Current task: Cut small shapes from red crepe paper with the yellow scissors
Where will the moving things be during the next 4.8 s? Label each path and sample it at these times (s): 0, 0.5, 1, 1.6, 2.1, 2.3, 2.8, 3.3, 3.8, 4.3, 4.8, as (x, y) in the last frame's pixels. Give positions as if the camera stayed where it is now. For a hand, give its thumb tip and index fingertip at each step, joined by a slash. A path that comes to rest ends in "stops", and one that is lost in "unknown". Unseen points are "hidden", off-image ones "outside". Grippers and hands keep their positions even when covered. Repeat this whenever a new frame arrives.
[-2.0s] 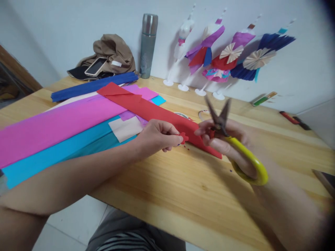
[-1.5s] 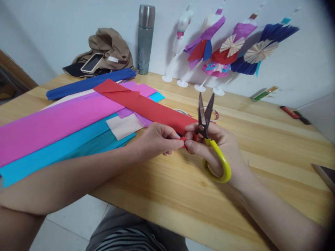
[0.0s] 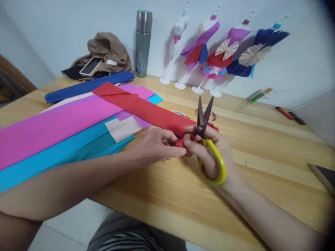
left hand: (188, 152)/(179, 153) (180, 150)/(172, 156) (184, 157)/(176, 157) (183, 149)/(176, 154) (185, 152)/(178, 154) (191, 153)/(182, 152) (185, 146)/(184, 151) (183, 147)/(186, 150) (181, 146)/(182, 153) (180, 150)/(179, 154) (185, 147)/(181, 153)

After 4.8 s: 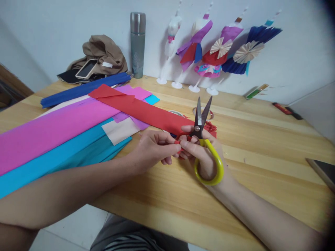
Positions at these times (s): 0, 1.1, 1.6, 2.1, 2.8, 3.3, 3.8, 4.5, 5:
yellow-handled scissors: (201, 139) (193, 154) (189, 155) (187, 155) (188, 152) (189, 149) (187, 149) stops
small red crepe paper cutout: (177, 143) (176, 136) (174, 137) (171, 136) (171, 134) (174, 132) (173, 131) (175, 133) (175, 134)
left hand: (181, 147)/(178, 154) (175, 136)/(169, 143) (173, 136)/(169, 143) (172, 137)/(167, 144) (172, 136)/(168, 143) (177, 131)/(171, 140) (175, 132)/(170, 140) (175, 134)/(173, 142) (176, 136)/(175, 143)
right hand: (179, 140)/(182, 129) (186, 158)/(168, 152) (179, 161)/(169, 152) (175, 161)/(167, 153) (177, 156)/(172, 155) (180, 152)/(170, 152) (178, 150)/(171, 151) (177, 151)/(170, 152) (178, 150)/(170, 156)

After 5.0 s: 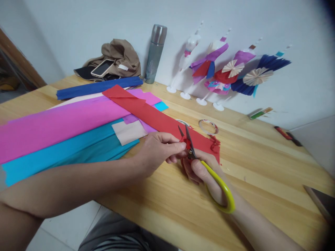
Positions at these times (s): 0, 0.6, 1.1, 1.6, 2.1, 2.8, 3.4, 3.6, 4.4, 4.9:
yellow-handled scissors: (196, 160) (196, 160) (197, 159) (196, 159) (196, 160) (199, 159) (202, 158) (201, 157) (202, 155) (198, 157)
small red crepe paper cutout: (185, 143) (186, 143) (186, 143) (184, 141) (183, 141) (182, 140) (181, 138) (180, 138) stops
left hand: (186, 145)/(185, 151) (186, 145)/(185, 152) (185, 144)/(182, 152) (182, 144)/(177, 149) (183, 143)/(177, 149) (182, 142)/(175, 145) (181, 139)/(174, 142) (180, 138)/(174, 141) (183, 132)/(177, 137) (180, 135)/(178, 144)
right hand: (190, 159)/(178, 163) (189, 160)/(176, 163) (191, 160)/(179, 164) (191, 160)/(178, 164) (190, 159)/(179, 164) (189, 159)/(185, 169) (194, 158)/(194, 171) (194, 157)/(194, 172) (191, 154)/(185, 164) (190, 156)/(191, 169)

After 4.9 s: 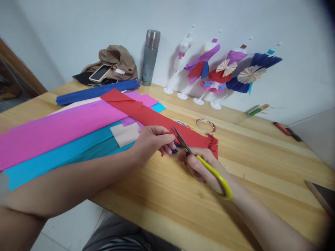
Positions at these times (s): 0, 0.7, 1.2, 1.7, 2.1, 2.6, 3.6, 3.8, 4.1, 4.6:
left hand: (176, 135)/(174, 144) (179, 140)/(176, 148) (177, 141)/(174, 149) (179, 142)/(175, 150) (179, 142)/(174, 150) (178, 142)/(174, 150) (177, 142)/(175, 149) (177, 143)/(175, 149) stops
right hand: (185, 155)/(188, 168) (185, 159)/(182, 167) (188, 159)/(179, 166) (185, 161)/(183, 168) (184, 161)/(184, 168) (186, 163)/(182, 167) (186, 161)/(187, 171) (187, 162)/(189, 172) (189, 162)/(190, 172) (188, 162)/(194, 174)

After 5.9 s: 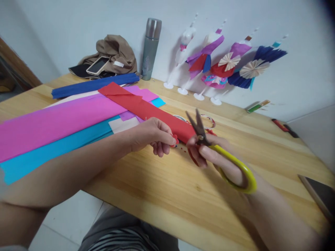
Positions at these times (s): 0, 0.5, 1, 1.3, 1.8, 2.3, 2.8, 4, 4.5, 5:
yellow-handled scissors: (208, 144) (206, 145) (205, 146) (214, 140) (217, 139) (206, 144) (212, 140) (207, 143) (202, 146) (209, 141)
small red crepe paper cutout: (175, 141) (177, 150) (180, 149) (187, 142) (182, 143) (182, 146) (187, 142) (183, 145) (181, 149) (184, 146)
left hand: (177, 144)/(171, 148) (174, 157)/(172, 161) (178, 151)/(173, 158) (188, 146)/(182, 147) (183, 146)/(179, 153) (181, 151)/(180, 158) (181, 145)/(181, 146) (183, 146)/(180, 154) (180, 154)/(177, 159) (187, 142)/(180, 154)

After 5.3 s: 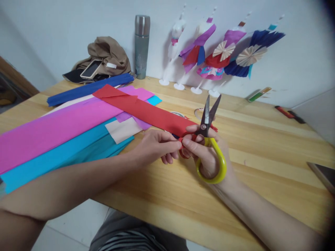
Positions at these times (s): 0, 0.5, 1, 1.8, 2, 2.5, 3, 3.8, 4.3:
left hand: (184, 145)/(179, 156) (184, 145)/(179, 155) (181, 145)/(177, 154) (185, 147)/(181, 155) (182, 142)/(179, 153) (182, 145)/(179, 155) (180, 143)/(174, 152) (180, 132)/(175, 149) (182, 149)/(180, 152)
right hand: (181, 139)/(187, 130) (181, 139)/(187, 130) (182, 139)/(187, 130) (179, 138)/(188, 130) (180, 138)/(189, 130) (180, 140)/(185, 132) (193, 139)/(182, 137) (180, 142)/(184, 131) (179, 139)/(184, 130)

